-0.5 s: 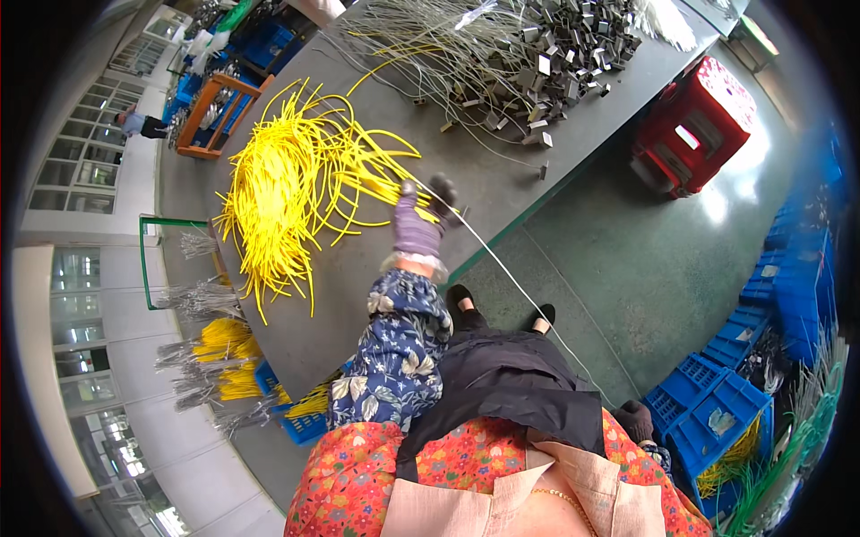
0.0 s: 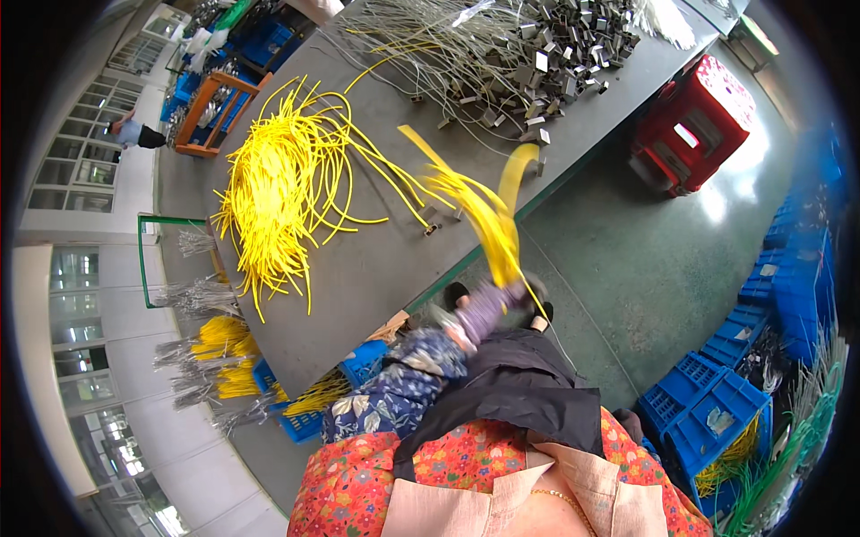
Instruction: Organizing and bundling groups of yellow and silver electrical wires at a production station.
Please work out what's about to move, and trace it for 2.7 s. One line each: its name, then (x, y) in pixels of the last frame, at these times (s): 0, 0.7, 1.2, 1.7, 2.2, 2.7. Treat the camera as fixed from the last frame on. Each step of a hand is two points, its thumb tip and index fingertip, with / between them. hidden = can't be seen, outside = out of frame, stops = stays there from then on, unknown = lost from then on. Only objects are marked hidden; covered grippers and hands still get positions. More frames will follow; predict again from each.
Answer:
bunch of yellow sleeves: (486, 222) (335, 170) (397, 164) (327, 121) (365, 156) (349, 171)
silver wire with metal end: (555, 333) (424, 175) hidden hidden hidden hidden
silver wire with metal end: hidden hidden (503, 249) (505, 245) (498, 277) (388, 159)
left hand: (522, 280)/(528, 285) (376, 188)/(384, 194) (451, 171)/(462, 172) (364, 101)/(382, 99) (401, 179)/(414, 178) (393, 193)/(393, 197)
right hand: (607, 426)/(611, 429) (514, 181)/(530, 155) (592, 405)/(596, 404) (605, 408)/(608, 408) (601, 396)/(604, 394) (458, 203)/(465, 170)

